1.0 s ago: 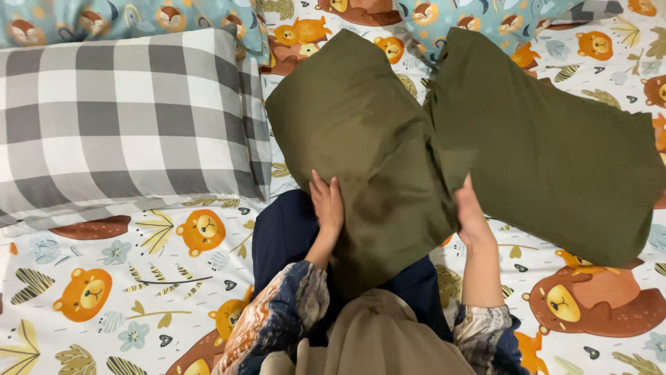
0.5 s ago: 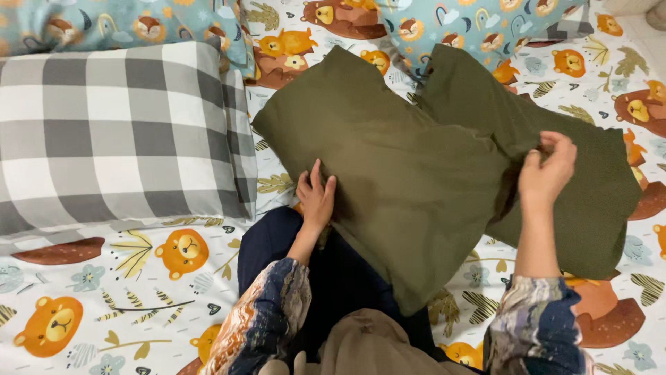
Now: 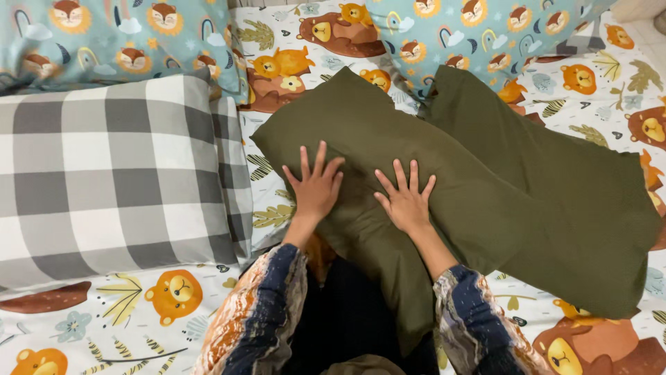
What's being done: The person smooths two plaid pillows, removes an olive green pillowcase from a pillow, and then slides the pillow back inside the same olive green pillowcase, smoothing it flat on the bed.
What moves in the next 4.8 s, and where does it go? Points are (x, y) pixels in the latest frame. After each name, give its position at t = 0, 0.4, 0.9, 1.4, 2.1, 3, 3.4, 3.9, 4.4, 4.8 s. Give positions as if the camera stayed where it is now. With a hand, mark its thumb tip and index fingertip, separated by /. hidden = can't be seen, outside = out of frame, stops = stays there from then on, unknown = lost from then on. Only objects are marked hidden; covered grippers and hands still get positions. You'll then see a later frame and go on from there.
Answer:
pillow in olive green pillowcase: (380, 185) (379, 175) (377, 186) (365, 126) (320, 224) (333, 257) (337, 261) (343, 261) (336, 245) (359, 260)
left hand: (340, 169)/(337, 148) (346, 156)/(340, 132) (297, 173)/(297, 178) (307, 87)/(293, 44) (246, 293)/(273, 276) (245, 337)/(251, 325) (245, 365)/(251, 345) (258, 194)/(249, 176) (224, 244)/(229, 234) (294, 247)/(304, 225)
right hand: (376, 194)/(377, 168) (372, 200)/(372, 177) (371, 200)/(371, 175) (461, 164)/(492, 128) (441, 241)/(441, 222) (441, 325)/(436, 299) (407, 212)/(408, 182) (431, 166)/(425, 144) (479, 168)/(466, 159) (431, 230)/(417, 213)

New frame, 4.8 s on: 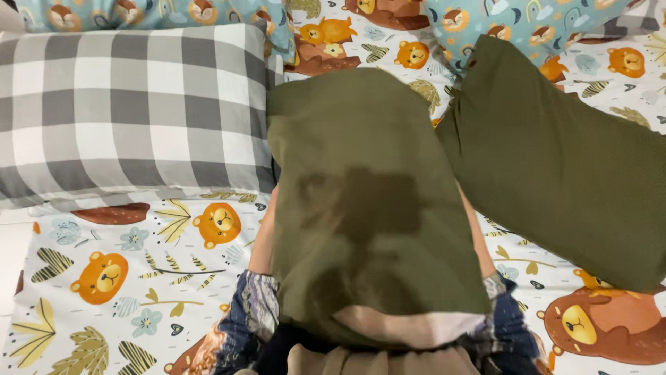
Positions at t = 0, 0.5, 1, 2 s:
pillow in olive green pillowcase: (369, 203) (365, 199) (362, 192) (350, 129)
left hand: (312, 186)/(323, 170) (294, 171)/(304, 162) (295, 196)/(306, 180) (283, 159)/(274, 129)
right hand: (439, 178)/(427, 166) (428, 144)/(421, 130) (442, 195)/(435, 178) (411, 164)/(410, 145)

